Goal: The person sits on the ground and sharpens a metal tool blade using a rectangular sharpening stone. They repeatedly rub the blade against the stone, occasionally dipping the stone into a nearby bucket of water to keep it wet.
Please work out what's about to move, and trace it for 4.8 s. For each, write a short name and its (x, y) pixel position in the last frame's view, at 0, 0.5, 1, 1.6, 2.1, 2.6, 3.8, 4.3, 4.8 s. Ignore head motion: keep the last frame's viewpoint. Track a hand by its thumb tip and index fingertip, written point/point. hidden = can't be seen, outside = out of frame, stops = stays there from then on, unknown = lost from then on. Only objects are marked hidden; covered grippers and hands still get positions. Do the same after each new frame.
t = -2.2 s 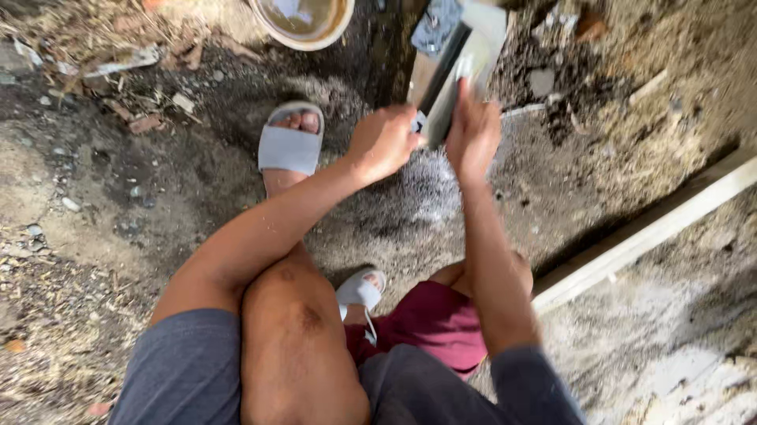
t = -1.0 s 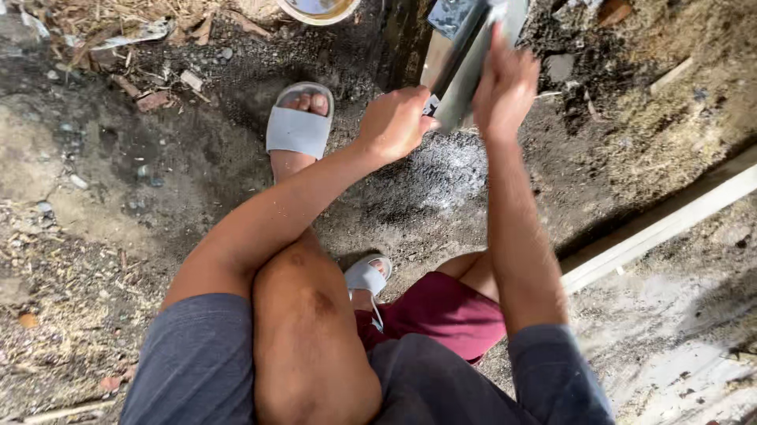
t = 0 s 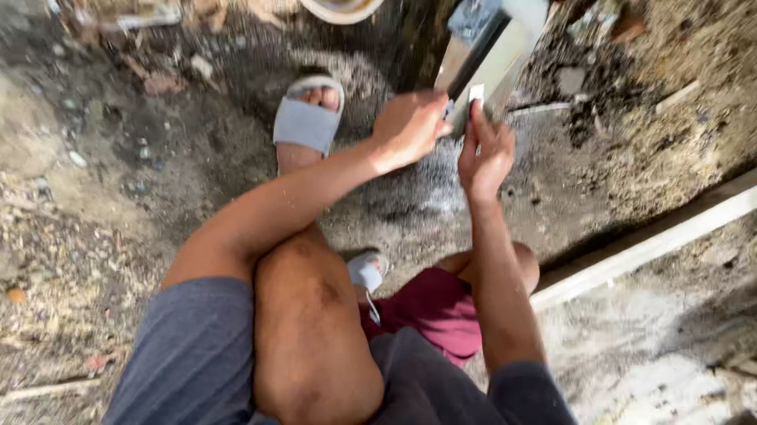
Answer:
small slotted metal blade: (475, 99) (495, 51) (524, 19) (488, 75) (478, 95) (505, 41) (473, 99) (493, 59) (517, 36)
left hand: (444, 126)/(434, 113) (445, 124)/(435, 110) (452, 118)/(439, 102) (453, 108)/(446, 95) (451, 109)/(443, 101) (452, 116)/(445, 106) (446, 119)/(436, 108) (446, 120)/(437, 108) (449, 116)/(439, 102)
right hand: (485, 102)/(488, 84) (496, 80)/(500, 61) (509, 62)/(518, 44) (494, 85)/(498, 65) (487, 90)/(495, 69) (499, 77)/(506, 59) (479, 97)/(485, 77) (487, 85)/(495, 63) (514, 48)/(509, 47)

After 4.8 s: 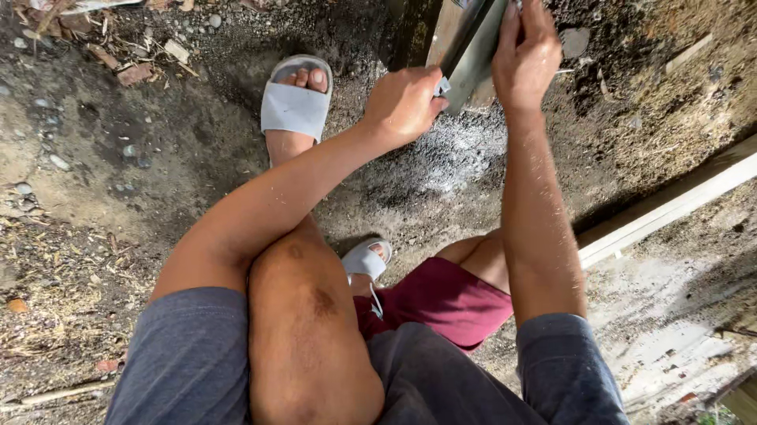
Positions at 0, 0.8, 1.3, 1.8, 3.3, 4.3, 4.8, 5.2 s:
small slotted metal blade: (516, 5) hidden hidden hidden hidden hidden hidden (537, 33)
small slotted metal blade: (441, 87) (439, 89) (444, 83) (428, 62) (444, 70) (476, 51) (487, 54) (488, 61)
left hand: (445, 97)/(433, 83) (446, 100)/(436, 86) (442, 99)/(436, 78) (445, 80)/(435, 73) (462, 91)/(434, 74) (493, 79)/(469, 53) (501, 75)/(476, 52) (504, 80)/(482, 54)
right hand: (512, 19)/(507, 18) (510, 32)/(510, 19) (514, 24)/(514, 28) (513, 36)/(504, 37) (522, 38)/(532, 6) (515, 25)/(519, 3) (544, 27)/(547, 2) (545, 38)/(543, 20)

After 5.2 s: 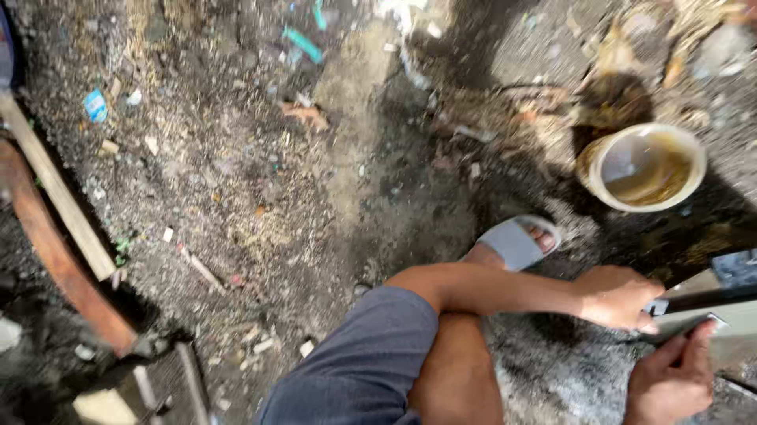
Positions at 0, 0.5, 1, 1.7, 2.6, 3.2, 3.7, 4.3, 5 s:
small slotted metal blade: (713, 323) hidden hidden (670, 310) (688, 311) (699, 312) (654, 321) (662, 317) (670, 314)
small slotted metal blade: (654, 307) hidden hidden (620, 293) (619, 286) (616, 297) stops
left hand: (659, 328)/(651, 299) (666, 330)/(675, 311) (672, 336)/(676, 319) (627, 310)/(621, 287) (618, 310)/(607, 288) (620, 311)/(614, 287) (616, 310)/(610, 288) (618, 314)/(609, 291) (611, 309)/(608, 289)

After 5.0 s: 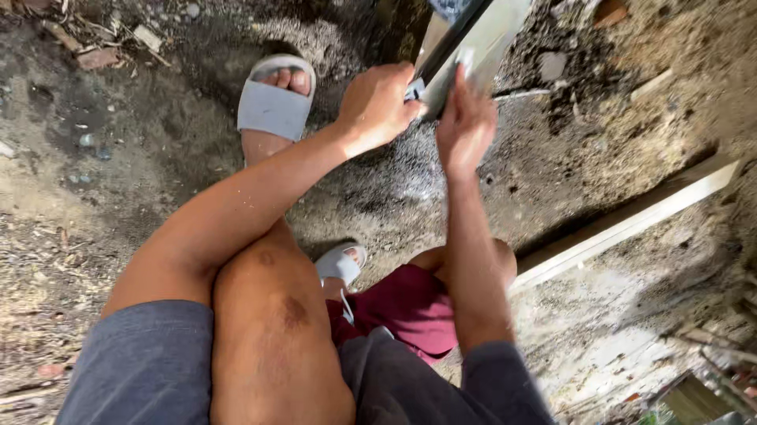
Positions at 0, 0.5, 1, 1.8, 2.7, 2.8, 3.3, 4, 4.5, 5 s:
small slotted metal blade: (462, 64) (463, 148) (470, 100) (466, 72) (489, 29) (498, 15) (450, 86) (514, 18) (486, 49) (453, 79)
small slotted metal blade: (414, 91) (407, 95) (410, 95) (410, 97) (420, 98) (413, 107) (409, 108) (413, 79) (420, 75) (427, 71)
left hand: (418, 108)/(402, 91) (417, 109)/(401, 90) (420, 111)/(401, 94) (419, 113)/(401, 92) (409, 116)/(408, 101) (416, 122)/(404, 107) (413, 114)/(402, 99) (413, 81)/(408, 93) unknown
right hand: (466, 75)/(470, 54) (465, 158)/(469, 141) (479, 97)/(476, 91) (469, 75)/(497, 50) (477, 53)/(503, 27) (483, 47)/(507, 23) (452, 82)/(474, 61) (497, 31)/(526, 8) (486, 66)/(506, 33) (468, 68)/(494, 48)

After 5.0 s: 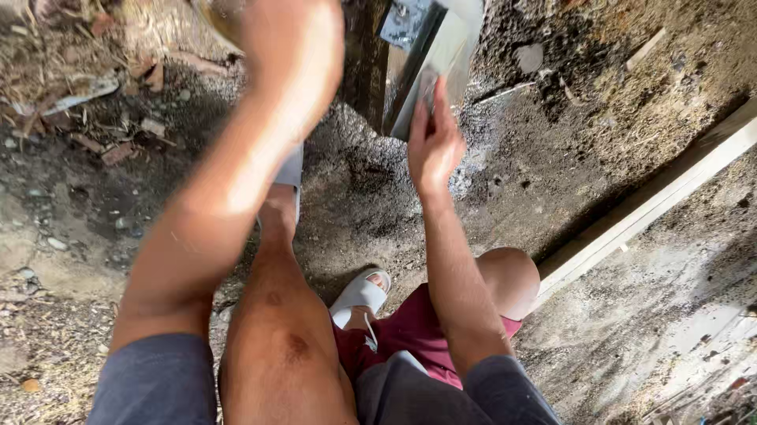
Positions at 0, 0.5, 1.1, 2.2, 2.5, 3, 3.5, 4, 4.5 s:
small slotted metal blade: (428, 91) (445, 60) (467, 17) (439, 57) (418, 117) (445, 75) (472, 33) (460, 146) (397, 127)
small slotted metal blade: (393, 93) (399, 87) (402, 84) (384, 96) (391, 93) (410, 73) (424, 112) (444, 81) (431, 78)
left hand: outside (398, 95)/(386, 90) (398, 95)/(403, 85) (388, 102)/(391, 94) (402, 100)/(403, 81) (396, 101)/(399, 88) (410, 108)/(415, 99) (427, 104)/(448, 93) (405, 122)/(407, 120)
right hand: (441, 77)/(461, 53) (433, 89)/(453, 60) (456, 42)/(470, 20) (440, 74)/(462, 44) (433, 109)/(457, 84) (443, 86)/(464, 61) (458, 66)/(481, 38) (449, 169)/(468, 146) (445, 88)/(470, 50)

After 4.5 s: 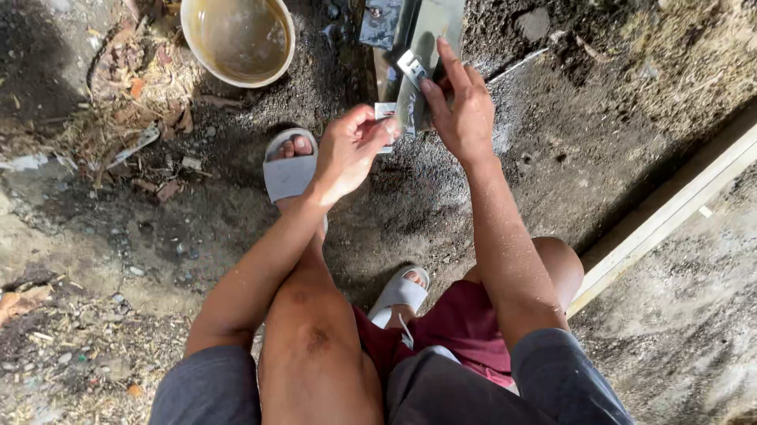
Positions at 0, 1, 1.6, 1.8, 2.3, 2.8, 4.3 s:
small slotted metal blade: (415, 71) (445, 14) (413, 124) (460, 25) (442, 36) (420, 123) (450, 19)
left hand: (392, 118)/(395, 116) (400, 122)/(382, 120) (395, 123)/(379, 122) (401, 128)/(381, 130) stops
right hand: (431, 78)/(448, 35) (440, 21)/(439, 0) (415, 119)/(425, 93) (443, 38)/(446, 29) (439, 54)/(446, 32) (419, 109)/(430, 82) (438, 29)/(434, 22)

